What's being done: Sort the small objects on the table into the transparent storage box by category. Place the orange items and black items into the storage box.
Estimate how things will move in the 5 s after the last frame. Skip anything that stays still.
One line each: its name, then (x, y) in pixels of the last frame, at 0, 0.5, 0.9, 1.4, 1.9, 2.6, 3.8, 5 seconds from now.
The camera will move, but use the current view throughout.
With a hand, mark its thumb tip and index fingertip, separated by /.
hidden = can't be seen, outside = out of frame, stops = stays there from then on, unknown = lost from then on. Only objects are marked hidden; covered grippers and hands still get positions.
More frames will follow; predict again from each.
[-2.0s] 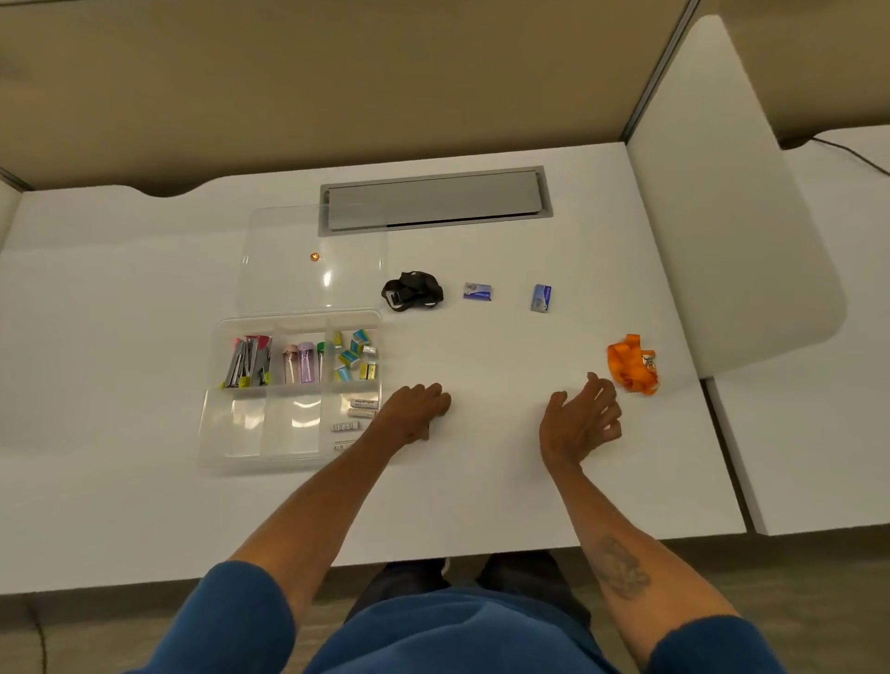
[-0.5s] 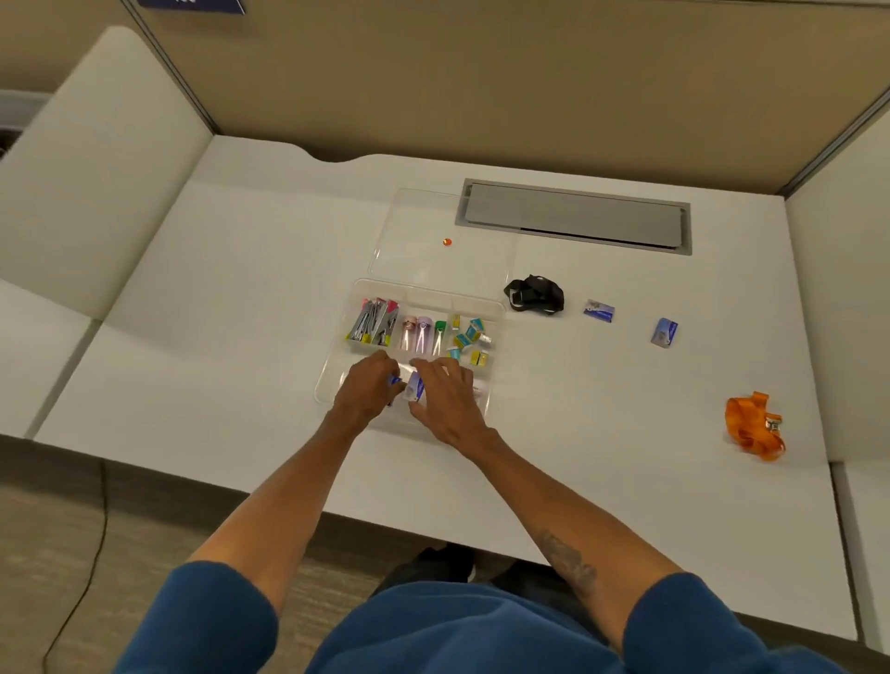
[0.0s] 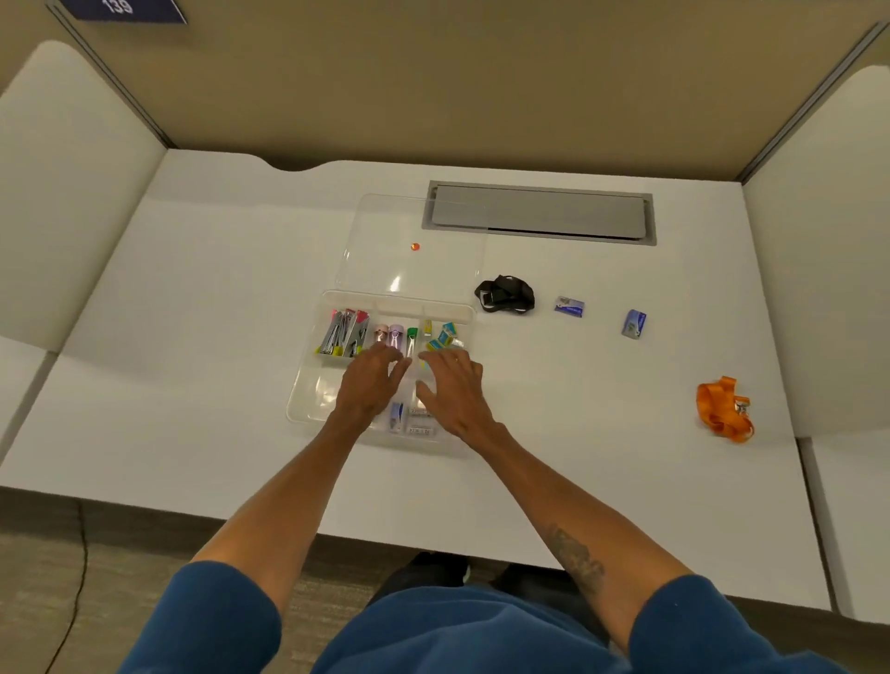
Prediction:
small blue staple box: (570, 306) (570, 306) (570, 306) (579, 311) (552, 319) (389, 356) (380, 382) (380, 382)
small blue staple box: (634, 324) (634, 324) (634, 324) (628, 332) (587, 329) (414, 356) (389, 391) (389, 391)
orange lanyard: (725, 409) (725, 409) (725, 409) (725, 409) (725, 409) (725, 409) (725, 409) (662, 381)
left hand: (407, 359)/(400, 360) (540, 328)/(541, 310) (573, 309)/(583, 284) (584, 307)/(578, 293) (564, 322)/(557, 305) (397, 366)/(392, 338) (493, 364)/(502, 340) (636, 361)/(622, 351)
right hand: (421, 384)/(423, 356) (600, 342)/(612, 320) (637, 325)/(644, 298) (630, 338)/(637, 315) (578, 330)/(592, 315) (405, 370)/(414, 340) (529, 368)/(531, 345) (668, 376)/(667, 370)

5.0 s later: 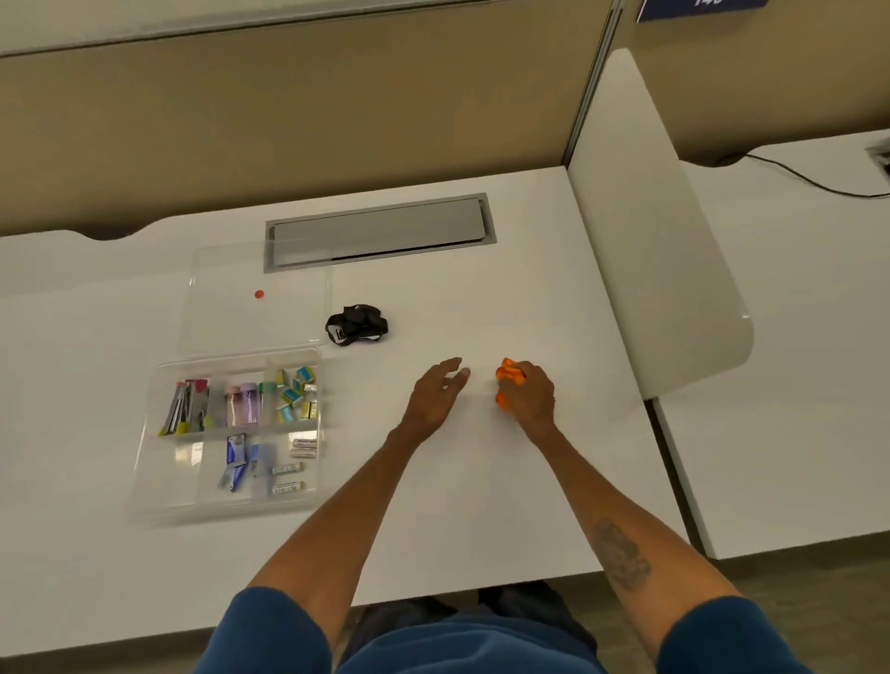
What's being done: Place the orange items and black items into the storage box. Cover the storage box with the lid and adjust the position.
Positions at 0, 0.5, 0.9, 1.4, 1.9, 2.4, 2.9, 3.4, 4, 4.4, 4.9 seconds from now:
orange lanyard: (509, 378) (321, 369) (231, 407) (184, 468) (173, 485) stops
black lanyard: (357, 324) (357, 324) (357, 324) (357, 324) (357, 324) (348, 328) (328, 342) (235, 379) (146, 440) (186, 454) (176, 461)
left hand: (466, 370)/(460, 360) (306, 348)/(325, 334) (218, 388)/(230, 378) (173, 456)/(181, 447) (209, 396)/(213, 385) (269, 343)/(276, 331) (270, 335)/(275, 324) (226, 356)/(259, 347) (146, 423)/(160, 427) (169, 454)/(172, 426) (173, 448)/(159, 420)
right hand: (505, 375)/(507, 367) (319, 337)/(320, 334) (217, 378)/(233, 343) (313, 349)/(328, 337) (339, 341)/(357, 305) (337, 343)/(336, 322) (325, 335)/(308, 325) (217, 358)/(218, 342) (210, 402)/(213, 385) (228, 401)/(229, 391) (247, 391)/(251, 378)

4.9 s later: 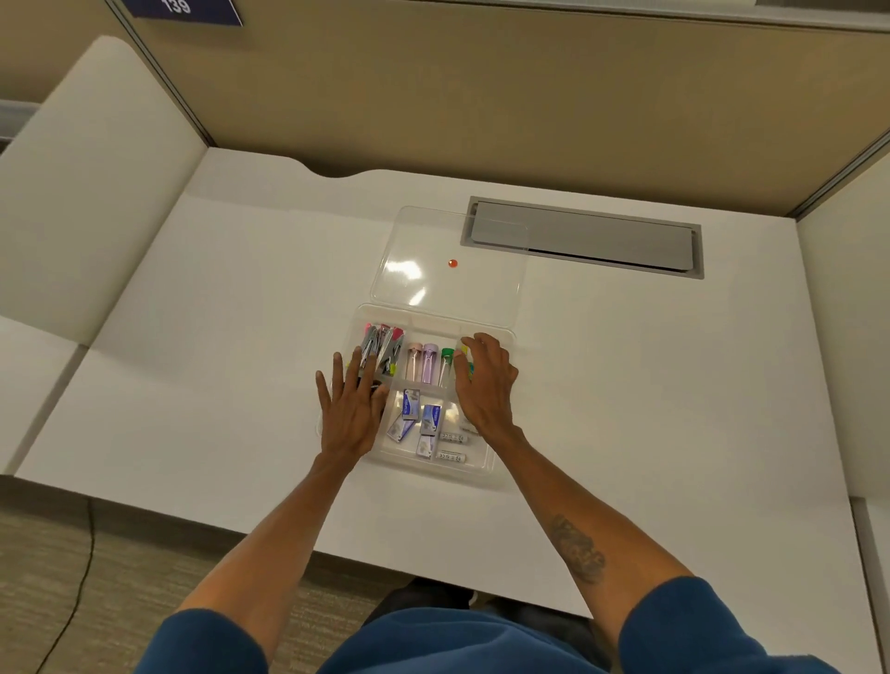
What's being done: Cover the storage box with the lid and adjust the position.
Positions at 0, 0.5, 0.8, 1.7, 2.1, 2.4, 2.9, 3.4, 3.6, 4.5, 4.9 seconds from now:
clear plastic lid with orange dot: (452, 263) (452, 263) (452, 263) (449, 256) (434, 322) (420, 361) (419, 385) stops
left hand: (379, 385)/(370, 355) (385, 276)/(373, 262) (396, 273)/(376, 264) (369, 234)/(370, 236) (346, 311)/(346, 302) (333, 349)/(333, 336) (329, 375)/(332, 361) (331, 374)/(331, 358) (334, 374)/(332, 354) (339, 375)/(328, 352) (369, 368)/(353, 343)
right hand: (462, 355)/(462, 343) (516, 300)/(531, 283) (508, 290)/(532, 275) (522, 269)/(532, 271) (508, 337)/(526, 327) (490, 374)/(513, 368) (487, 402)/(511, 394) (489, 400)/(513, 375) (489, 400)/(512, 376) (488, 398)/(511, 373) (506, 386)/(527, 362)

